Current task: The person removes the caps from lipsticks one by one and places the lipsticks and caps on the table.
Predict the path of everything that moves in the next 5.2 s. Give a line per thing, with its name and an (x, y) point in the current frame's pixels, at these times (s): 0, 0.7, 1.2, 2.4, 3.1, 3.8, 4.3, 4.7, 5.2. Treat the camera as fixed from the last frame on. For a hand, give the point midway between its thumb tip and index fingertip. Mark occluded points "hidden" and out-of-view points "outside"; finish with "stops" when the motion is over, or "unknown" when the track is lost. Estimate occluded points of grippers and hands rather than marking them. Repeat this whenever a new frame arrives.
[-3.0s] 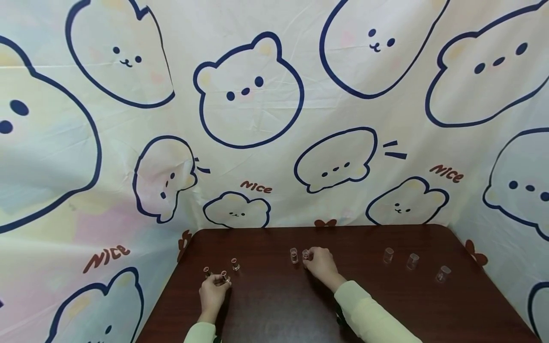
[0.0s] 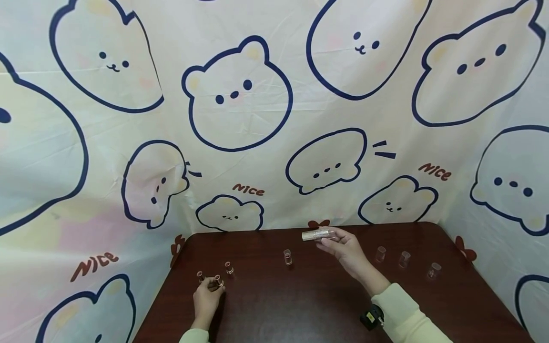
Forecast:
metallic lipstick tube: (314, 235) (317, 234) (319, 233) (314, 235) (311, 238) (310, 240) (309, 242) (308, 244) (295, 243)
clear lipstick cap: (323, 233) (327, 233) (330, 233) (325, 234) (321, 238) (320, 239) (320, 241) (321, 242) (338, 238)
left hand: (215, 285) (215, 282) (215, 269) (284, 240) (302, 239) (301, 241) (301, 243) (299, 245) (285, 244)
right hand: (315, 234) (318, 234) (322, 233) (316, 234) (314, 238) (312, 240) (312, 243) (313, 243) (327, 238)

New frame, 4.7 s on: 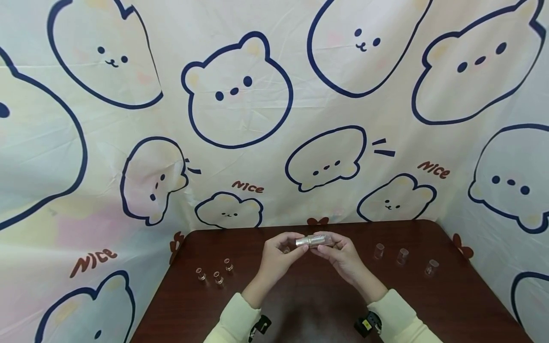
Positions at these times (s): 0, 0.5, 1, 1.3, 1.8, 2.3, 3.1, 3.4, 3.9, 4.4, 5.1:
metallic lipstick tube: (308, 241) (294, 240) (284, 242) (279, 244) (276, 247) (273, 251) (267, 255) (263, 256) (258, 257) (257, 258) (253, 260)
clear lipstick cap: (320, 239) (337, 236) (345, 237) (351, 238) (363, 240) (374, 244) (388, 252) (390, 256) (392, 261) stops
left hand: (299, 242) (285, 241) (277, 241) (273, 242) (269, 247) (265, 252) (260, 258) (257, 259) (253, 261) (252, 261) (250, 265)
right hand: (313, 240) (327, 235) (336, 238) (342, 239) (355, 239) (365, 243) (381, 251) (384, 258) (386, 264) stops

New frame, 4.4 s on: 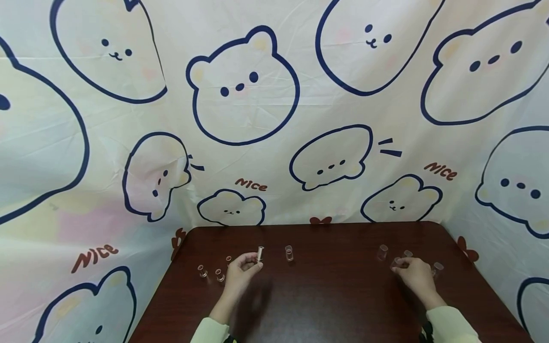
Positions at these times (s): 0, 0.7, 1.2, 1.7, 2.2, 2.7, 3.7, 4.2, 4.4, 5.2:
metallic lipstick tube: (259, 256) (255, 259) (257, 262) (253, 260) (251, 258) stops
left hand: (255, 259) (252, 263) (253, 267) (249, 263) (247, 261) (246, 260) (244, 262) stops
right hand: (390, 267) (391, 266) (392, 267) (392, 266) (392, 267) (393, 267) (395, 270) (389, 277) (375, 272) (320, 254)

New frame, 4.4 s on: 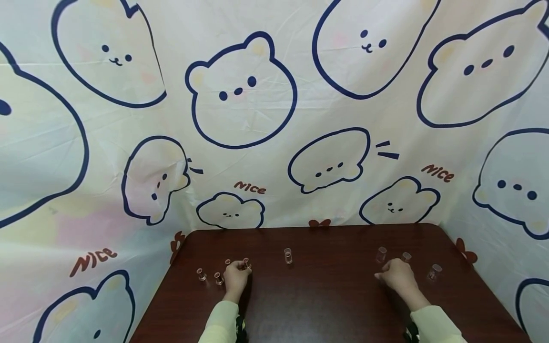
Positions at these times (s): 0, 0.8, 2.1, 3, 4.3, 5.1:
metallic lipstick tube: (288, 259) (288, 259) (288, 259) (292, 258) (299, 248) (306, 239)
clear lipstick cap: (287, 252) (287, 252) (287, 252) (292, 253) (308, 243) (315, 235)
left hand: (244, 267) (243, 268) (244, 268) (243, 268) (247, 249) (276, 238)
right hand: (374, 275) (319, 256) (281, 262) (284, 261) (295, 245) (307, 235)

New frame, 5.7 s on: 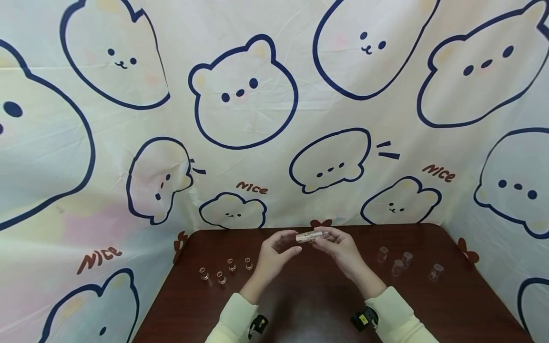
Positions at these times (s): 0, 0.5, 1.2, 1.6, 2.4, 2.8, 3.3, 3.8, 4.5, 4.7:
metallic lipstick tube: (308, 236) (308, 239) (310, 240) (310, 239) (310, 241) (298, 237) (295, 239) (292, 242) (289, 246) (287, 247)
clear lipstick cap: (318, 234) (317, 237) (320, 239) (320, 239) (322, 240) (333, 234) (341, 236) (355, 238) (363, 246) (364, 249)
left hand: (293, 240) (298, 241) (301, 241) (300, 241) (300, 242) (289, 240) (284, 240) (281, 243) (282, 247) (281, 249)
right hand: (310, 234) (309, 236) (311, 238) (311, 238) (310, 238) (322, 233) (332, 234) (346, 236) (356, 245) (358, 247)

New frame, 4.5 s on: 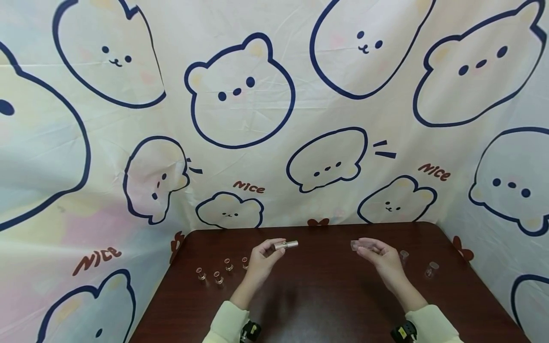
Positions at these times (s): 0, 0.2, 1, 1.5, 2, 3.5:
metallic lipstick tube: (287, 245) (285, 246) (280, 258) (276, 259) (269, 261) (262, 274)
clear lipstick cap: (360, 245) (361, 248) (369, 260) (377, 265) (379, 270) (380, 274)
left hand: (279, 246) (279, 248) (274, 262) (271, 262) (265, 266) (259, 275)
right hand: (354, 244) (355, 246) (362, 258) (367, 267) (371, 273) (373, 279)

